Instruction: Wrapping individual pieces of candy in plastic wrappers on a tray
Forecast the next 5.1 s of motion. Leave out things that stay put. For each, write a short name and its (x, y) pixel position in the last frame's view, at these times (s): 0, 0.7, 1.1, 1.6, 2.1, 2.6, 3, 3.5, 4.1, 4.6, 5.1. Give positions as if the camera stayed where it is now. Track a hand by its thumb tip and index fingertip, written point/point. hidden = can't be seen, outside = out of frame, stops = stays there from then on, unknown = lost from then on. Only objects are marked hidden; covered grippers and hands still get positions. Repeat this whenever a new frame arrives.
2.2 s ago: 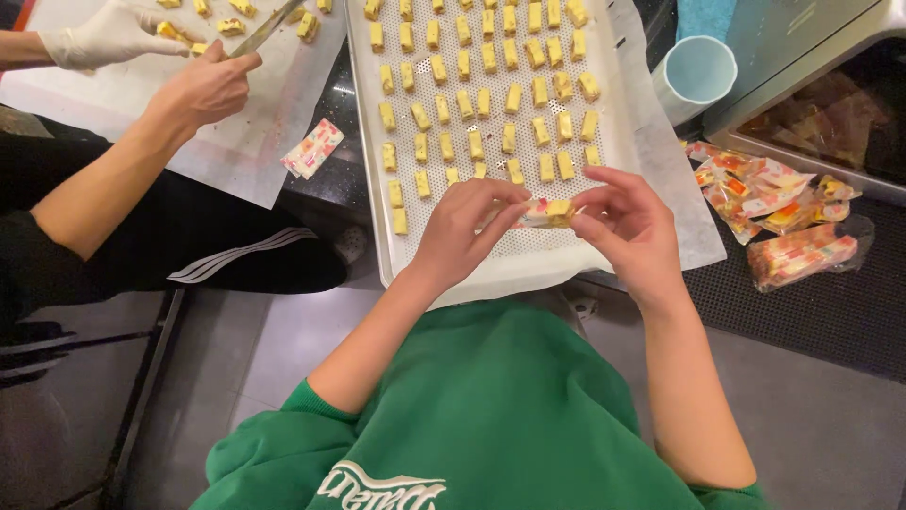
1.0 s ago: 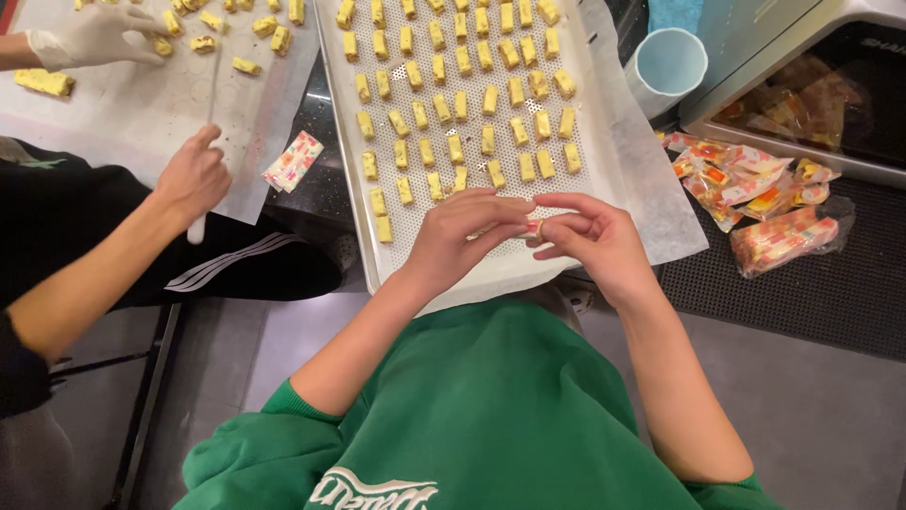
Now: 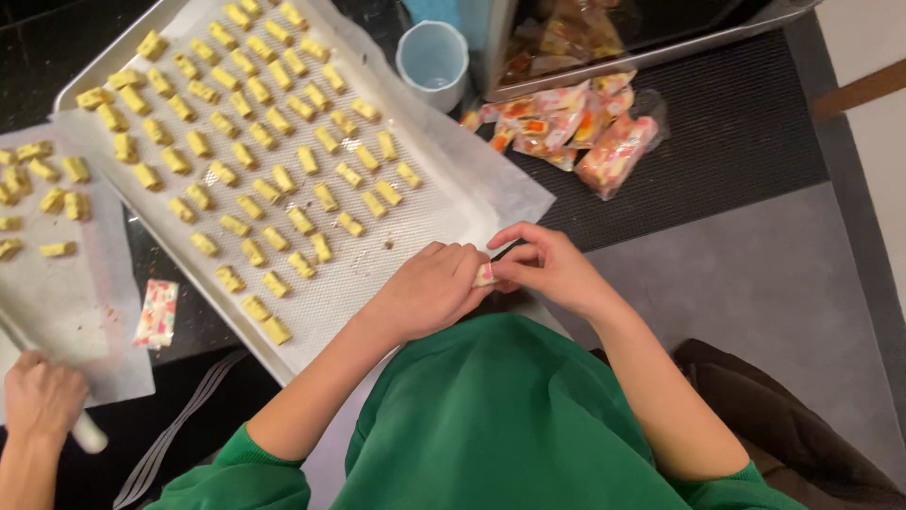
pink patterned candy wrapper: (484, 275) (578, 224) (609, 180) (626, 193) (629, 198) (576, 172) hidden hidden hidden hidden hidden
yellow nougat piece: (278, 331) (278, 331) (278, 331) (278, 331) (278, 331) (278, 331) (278, 331) (278, 331) (278, 331) (289, 330) (307, 312)
left hand: (489, 289)/(480, 269) (599, 231)/(572, 218) (632, 193)/(609, 156) (639, 201)/(610, 189) (646, 195)/(614, 193) (576, 191)/(564, 159) (570, 128)/(564, 76) (191, 317)/(185, 302) (184, 305)/(166, 303) (189, 298)/(176, 301) (150, 326)/(154, 319)
right hand: (495, 270)/(488, 244) (576, 224)/(552, 211) (618, 178)/(589, 155) (623, 196)/(594, 175) (610, 212)/(580, 185) (660, 154)/(637, 135) (659, 138)/(642, 128) (425, 254)/(418, 248) (274, 354)/(296, 325) (296, 336)/(304, 327) (310, 325)/(322, 305)

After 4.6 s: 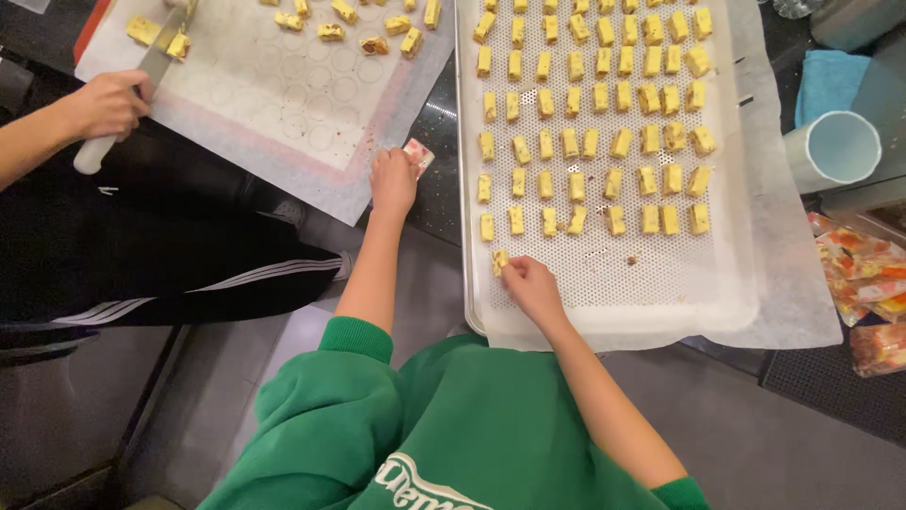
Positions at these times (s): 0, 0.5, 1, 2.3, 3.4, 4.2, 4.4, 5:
yellow nougat piece: (500, 261) (538, 261) (647, 240) outside (902, 274) outside (904, 278) outside
pink patterned candy wrapper: hidden (454, 165) (574, 219) (850, 267) (892, 274) (885, 277) stops
left hand: (415, 170)/(405, 165) (453, 181)/(452, 176) (570, 220)/(570, 216) (840, 263)/(841, 259) (867, 268)/(887, 266) (863, 268)/(877, 271) (870, 272)/(880, 273) (863, 272)/(873, 268)
right hand: (504, 270)/(504, 267) (532, 272)/(548, 263) (660, 250)/(649, 227) outside outside outside outside outside

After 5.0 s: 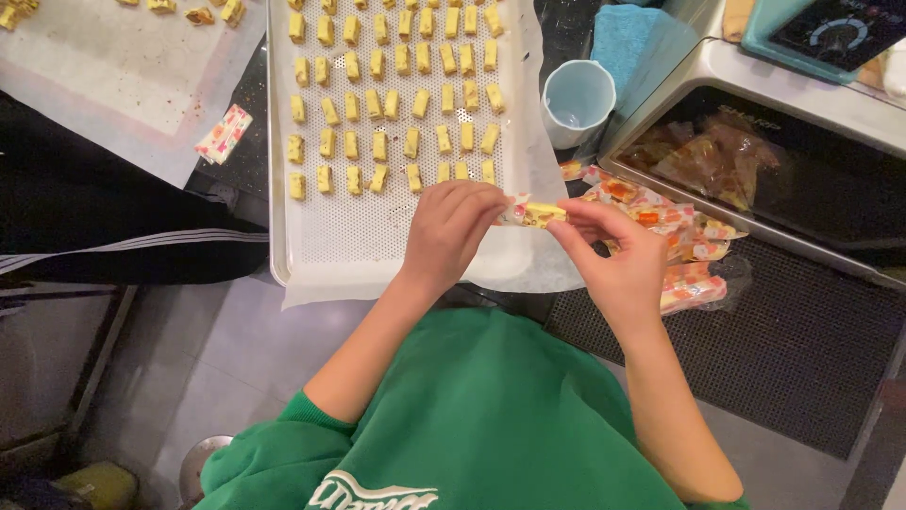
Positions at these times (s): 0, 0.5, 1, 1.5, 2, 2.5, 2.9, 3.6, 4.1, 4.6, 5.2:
yellow nougat piece: (544, 214) (548, 211) (539, 208) (538, 196) (527, 198) (519, 191) (522, 214) (531, 232) hidden hidden hidden
pink patterned candy wrapper: (515, 211) (514, 212) (513, 210) (506, 205) (504, 203) (498, 202) (499, 221) (521, 241) (530, 250) (531, 245) (546, 264)
left hand: (502, 205)/(507, 201) (498, 209)/(505, 207) (497, 206)/(500, 204) (493, 204)/(496, 200) (490, 197)/(492, 191) (490, 195)/(489, 195) (486, 216)/(486, 213) (512, 230)/(508, 229) (527, 243)/(525, 239) (533, 259)/(521, 242) (543, 270)/(529, 255)
right hand: (548, 223)/(563, 199) (558, 219)/(570, 193) (545, 220)/(550, 200) (547, 198)/(554, 173) (532, 211)/(530, 195) (545, 203)/(554, 147) (551, 211)/(538, 198) (541, 237)/(532, 219) (540, 250)/(532, 226) (547, 249)/(535, 223) (543, 263)/(538, 235)

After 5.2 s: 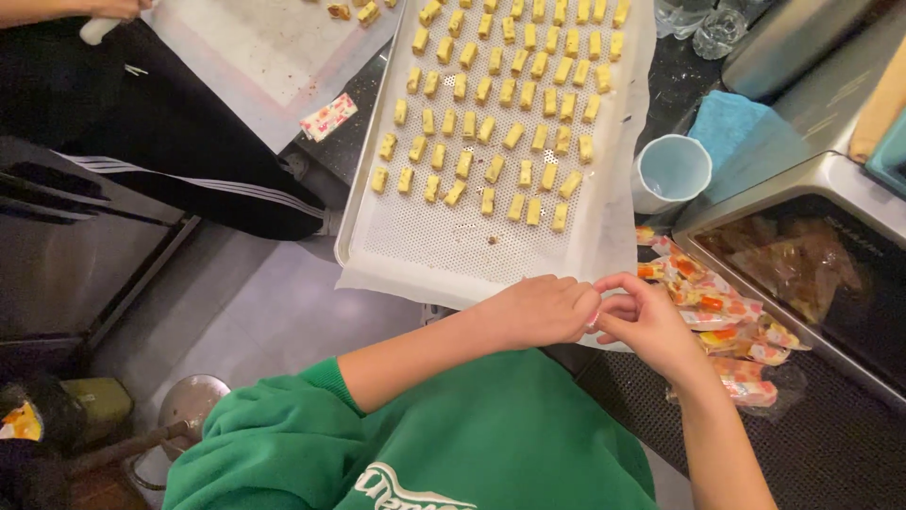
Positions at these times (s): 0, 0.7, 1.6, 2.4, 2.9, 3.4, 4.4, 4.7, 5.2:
yellow nougat piece: hidden hidden hidden (591, 280) (626, 301) (656, 343) hidden hidden hidden
pink patterned candy wrapper: (593, 320) (602, 274) (608, 295) (590, 272) (620, 288) (653, 338) hidden hidden hidden
left hand: (589, 326)/(579, 307) (586, 286)/(584, 258) (583, 292)/(601, 271) (594, 257)/(612, 248) (627, 337)/(636, 308) (661, 374)/(683, 309) (327, 110)/(333, 108) (349, 114)/(344, 106) (348, 105)/(342, 110)
right hand: (590, 319)/(591, 290) (606, 278)/(607, 234) (607, 299)/(599, 266) (610, 326)/(612, 301) (667, 291)/(658, 277) (699, 330)/(698, 325) (794, 350)/(798, 388) (533, 241)/(534, 236) (369, 187)/(391, 182)

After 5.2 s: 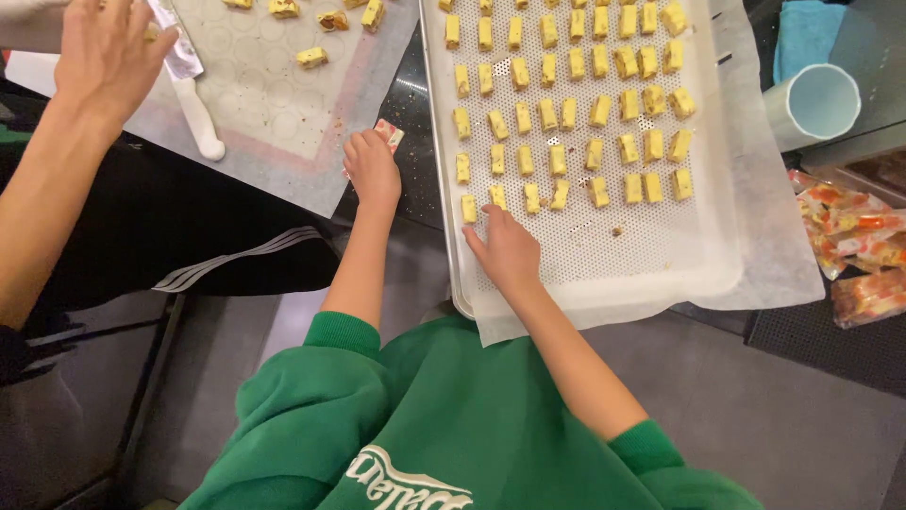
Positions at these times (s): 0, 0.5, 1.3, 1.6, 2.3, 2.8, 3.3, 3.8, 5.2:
yellow nougat piece: (469, 208) (476, 208) (570, 202) (581, 204) (578, 222) (573, 237) (576, 239) (571, 250) (593, 245)
pink patterned candy wrapper: hidden (396, 167) (467, 175) (503, 221) (543, 223) (545, 236) (539, 231) (546, 243) (477, 213)
left hand: (379, 137)/(375, 146) (389, 159)/(391, 157) (455, 179)/(459, 166) (506, 208)/(498, 205) (528, 228)/(536, 224) (539, 229)/(543, 227) (547, 231)/(543, 229) (547, 235)/(543, 234) (479, 213)/(472, 214)
right hand: (466, 228)/(485, 214) (470, 221)/(487, 210) (570, 217)/(579, 191) (587, 222)/(601, 189) (587, 230)/(594, 210) (573, 252)/(584, 226) (575, 254)/(590, 225) (588, 257)/(582, 236) (574, 250)/(601, 258)

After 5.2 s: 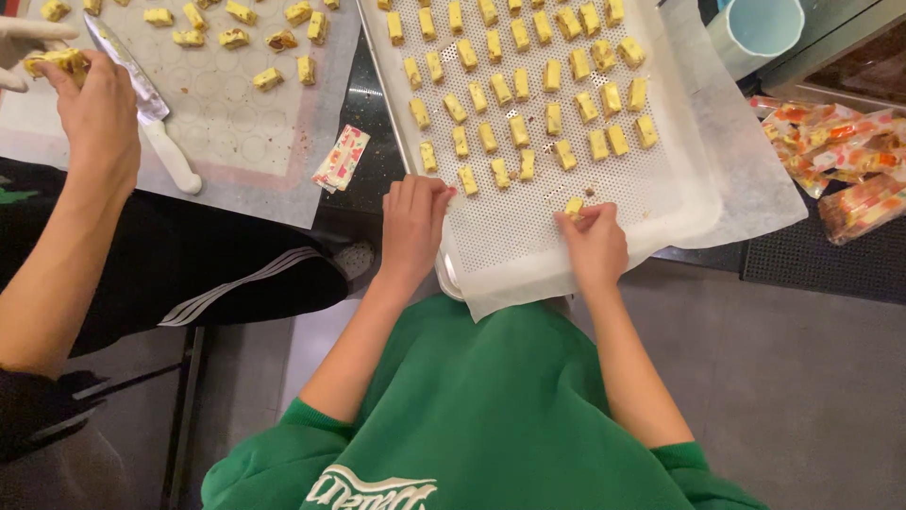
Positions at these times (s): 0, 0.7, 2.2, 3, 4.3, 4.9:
yellow nougat piece: (573, 208) (543, 243) (529, 191) hidden hidden hidden
pink patterned candy wrapper: (447, 194) (441, 206) (511, 190) hidden hidden hidden
left hand: (449, 193)/(443, 196) (442, 197)/(434, 198) (512, 198)/(505, 196) (542, 240)/(543, 234) (354, 166)/(345, 157) (353, 163)/(343, 153)
right hand: (556, 216)/(584, 219) (530, 251)/(559, 240) (543, 200)/(533, 179) (535, 239)/(525, 206) (536, 186)/(544, 172) (459, 196)/(479, 192)

